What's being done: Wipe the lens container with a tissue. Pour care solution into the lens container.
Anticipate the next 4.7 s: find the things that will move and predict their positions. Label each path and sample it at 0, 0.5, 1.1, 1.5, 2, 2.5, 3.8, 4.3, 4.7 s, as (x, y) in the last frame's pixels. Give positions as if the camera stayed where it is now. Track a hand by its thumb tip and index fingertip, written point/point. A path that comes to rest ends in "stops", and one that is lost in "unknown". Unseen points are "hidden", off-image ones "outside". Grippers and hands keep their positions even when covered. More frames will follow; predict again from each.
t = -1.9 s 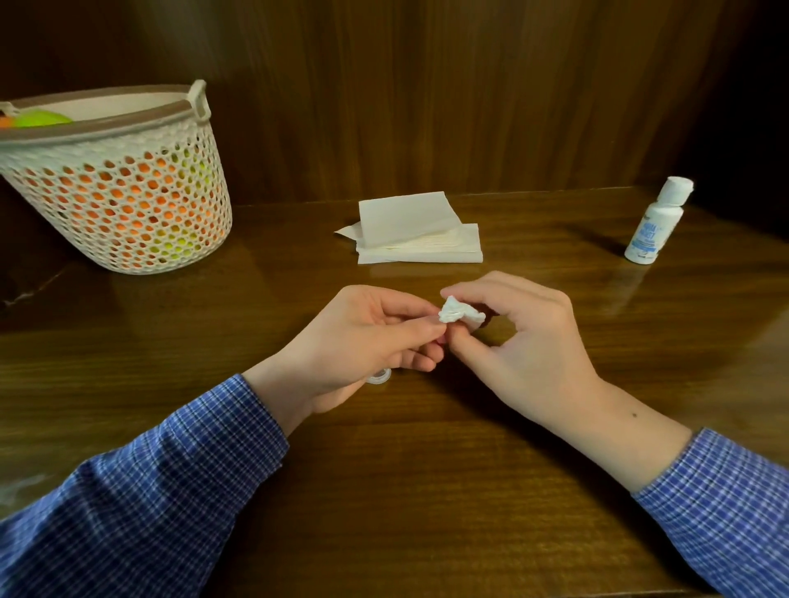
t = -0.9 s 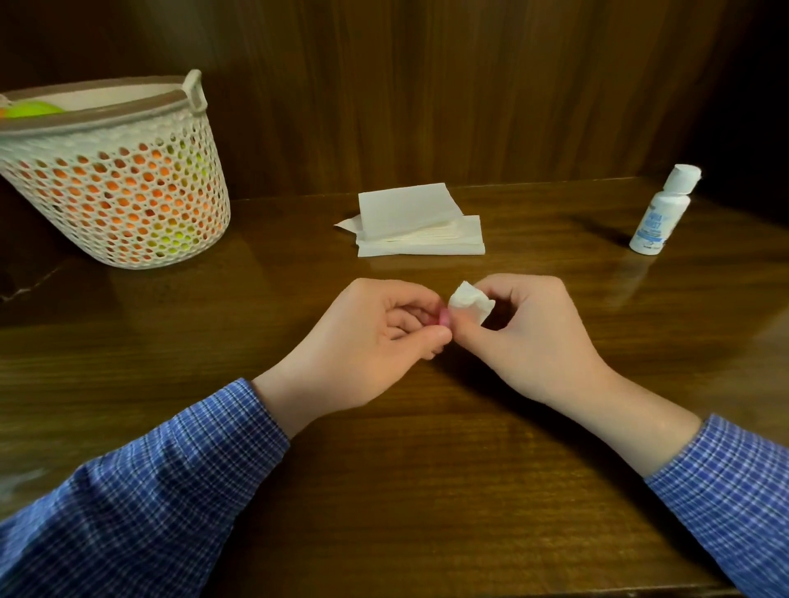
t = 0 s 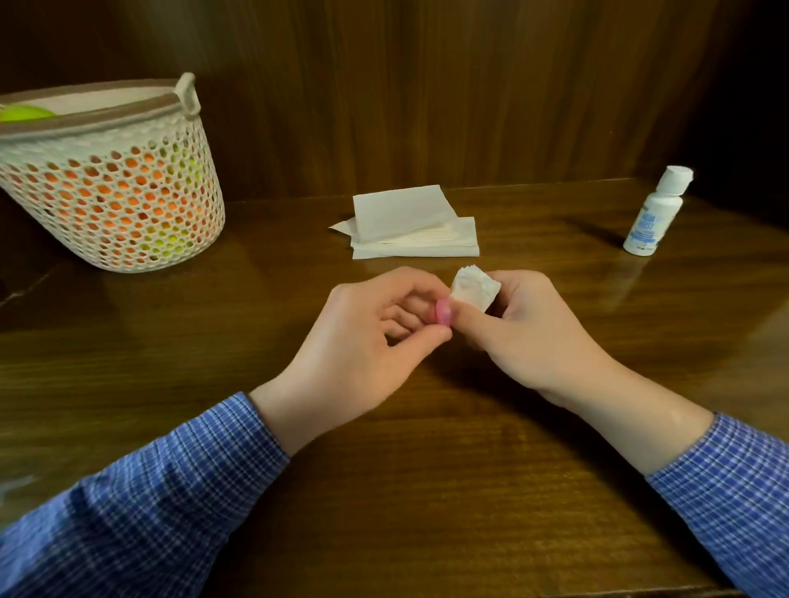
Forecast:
small white tissue piece: (475, 287) (470, 270) (456, 314) (458, 320) (451, 327) (477, 276) (428, 257) (385, 266) (349, 275)
pink lens case cap: (444, 312) (442, 302) (432, 303) (436, 320) (435, 323) (417, 320) (363, 289) (337, 335) (348, 341)
pink lens case cap: hidden hidden hidden hidden hidden hidden (413, 342) (413, 342) (397, 336)
left hand: (440, 333)/(447, 301) (435, 307)/(455, 298) (421, 304)/(442, 294) (425, 324)/(445, 311) (424, 319)/(446, 312) (415, 335)/(432, 302) (382, 298)/(390, 268) (326, 320)/(338, 312) (343, 330)/(342, 320)
right hand: (431, 300)/(447, 327) (449, 279)/(447, 269) (441, 313)/(427, 303) (443, 322)/(424, 317) (442, 322)/(425, 318) (463, 293)/(460, 298) (449, 269)/(446, 282) (424, 262)/(423, 264) (387, 343)/(393, 302)

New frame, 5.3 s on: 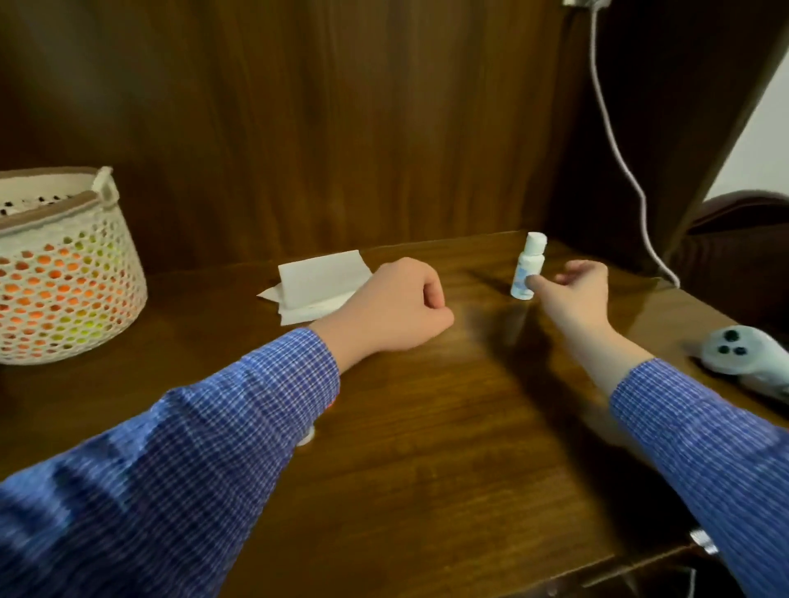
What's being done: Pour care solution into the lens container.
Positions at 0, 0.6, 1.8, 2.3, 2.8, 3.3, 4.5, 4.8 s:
white care solution bottle: (529, 266) (449, 289) (311, 413) (308, 408) (329, 359) (360, 362) (332, 377) (329, 379)
left hand: (446, 309)/(443, 316) (429, 258)/(432, 241) (248, 368)/(287, 384) (237, 357)/(282, 371) (293, 387)/(325, 357) (306, 413)/(304, 386) (280, 450)/(278, 414) (281, 450)/(279, 417)
right hand: (530, 278)/(567, 263) (429, 301)/(432, 292) (296, 400)/(291, 430) (299, 392)/(272, 423) (341, 341)/(307, 344) (368, 335)/(335, 346) (312, 373)/(316, 367) (308, 377)/(313, 367)

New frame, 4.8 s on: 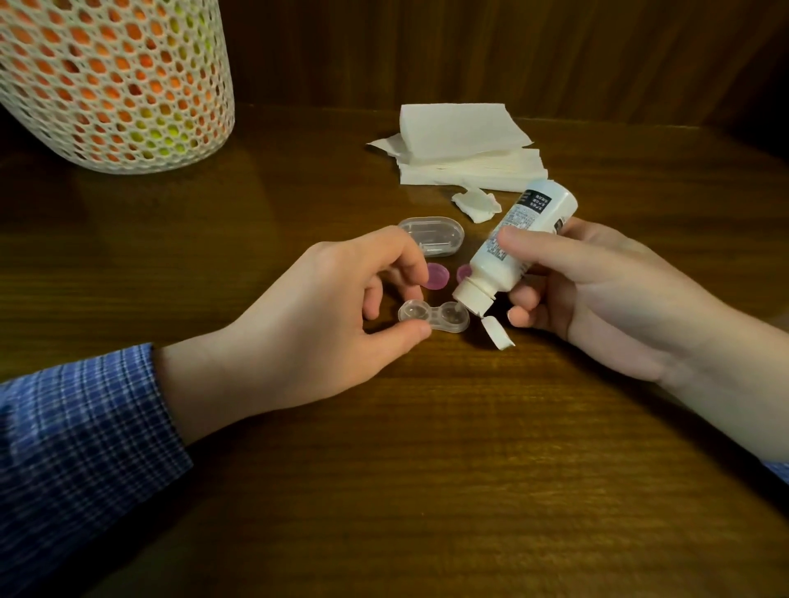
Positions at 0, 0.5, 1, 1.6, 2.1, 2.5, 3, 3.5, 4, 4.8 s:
right hand: (498, 231)/(477, 229) (497, 236)/(468, 235) (497, 238)/(469, 246) (498, 236)/(471, 237) (499, 233)/(474, 233) stops

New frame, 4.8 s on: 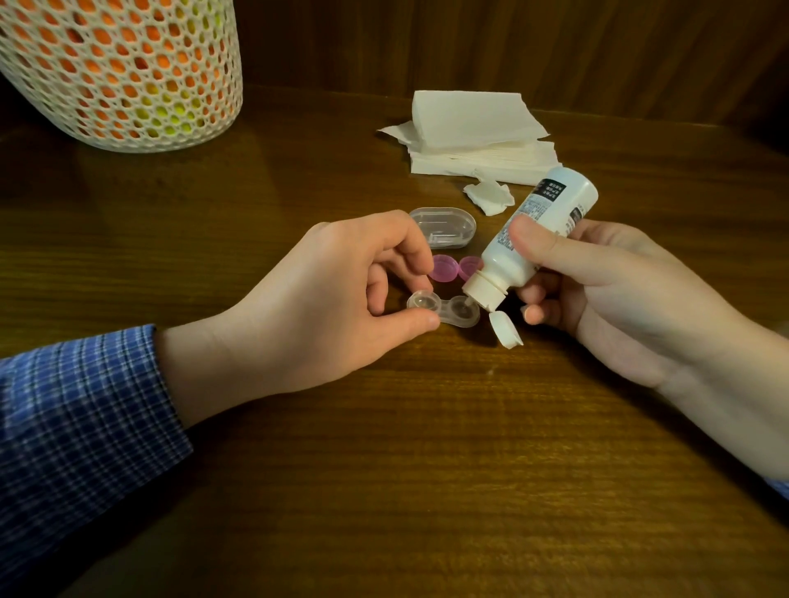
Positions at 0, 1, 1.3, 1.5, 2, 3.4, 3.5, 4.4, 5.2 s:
white care solution bottle: (534, 235) (536, 233) (537, 230) (535, 234) (534, 236) (545, 226) (539, 231) (545, 227) (588, 228)
clear double-well lens container: (444, 308) (444, 307) (443, 308) (444, 308) (443, 309) (445, 304) (444, 307) (445, 308) (490, 332)
left hand: (441, 321)/(432, 272) (441, 314)/(431, 269) (440, 321)/(430, 274) (442, 318)/(432, 272) (440, 319)/(430, 274) (442, 312)/(432, 268) (443, 314)/(433, 268) (442, 318)/(433, 266) (462, 386)/(494, 299)
right hand: (517, 223)/(492, 222) (520, 218)/(491, 223) (522, 216)/(494, 220) (519, 219)/(492, 223) (517, 223)/(490, 225) (532, 198)/(500, 223) (520, 212)/(491, 229) (538, 194)/(505, 220) (585, 192)/(550, 213)

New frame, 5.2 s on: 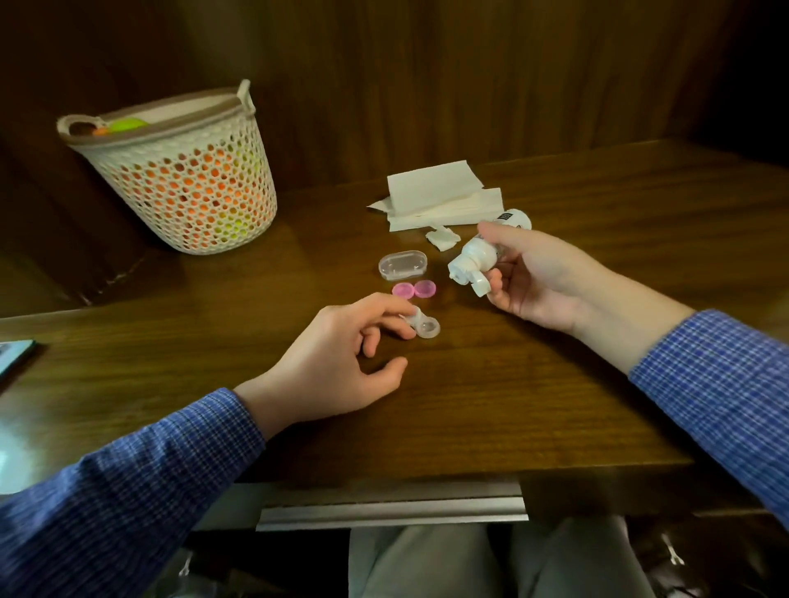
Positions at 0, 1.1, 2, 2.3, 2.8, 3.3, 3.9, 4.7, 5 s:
white care solution bottle: (487, 248) (467, 256) stops
left hand: (407, 360)/(417, 302) (422, 325)/(423, 270) (420, 322)/(421, 276) (419, 322)/(420, 277) (420, 322)/(420, 275) (420, 320)/(411, 260) stops
right hand: (470, 227)/(465, 243) (439, 246)/(444, 255) stops

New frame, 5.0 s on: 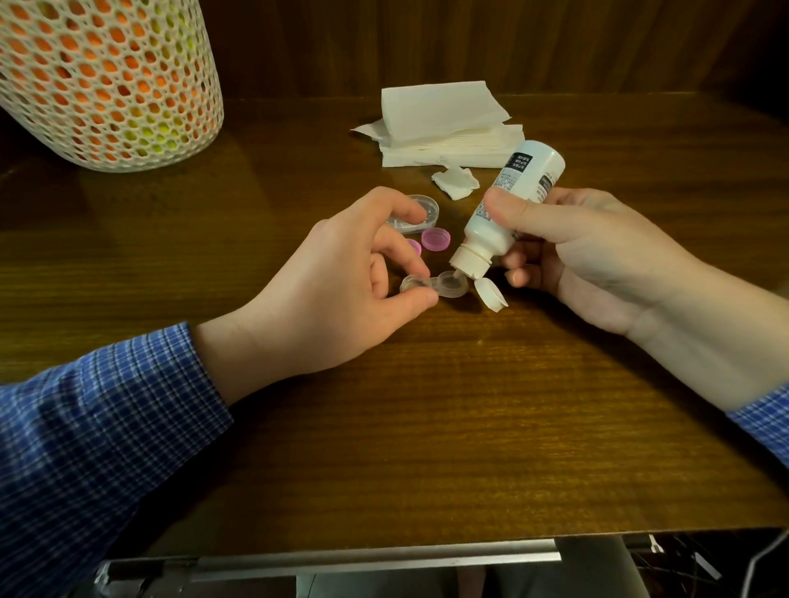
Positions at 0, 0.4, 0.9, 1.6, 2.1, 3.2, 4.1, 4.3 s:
white care solution bottle: (510, 206) (508, 206) (509, 208) (509, 208) (509, 207) (509, 206) (525, 192) (548, 170)
left hand: (442, 291)/(427, 211) (440, 292)/(429, 212) (440, 292)/(429, 212) (440, 292)/(428, 215) (439, 293)/(427, 216) (440, 293)/(428, 216) (441, 296)/(436, 224) (459, 287)/(437, 192)
right hand: (490, 193)/(471, 199) (487, 188)/(470, 199) (488, 194)/(471, 200) (490, 194)/(471, 203) (489, 194)/(471, 200) (487, 191)/(472, 199) (534, 152)/(512, 167) (571, 133)/(530, 157)

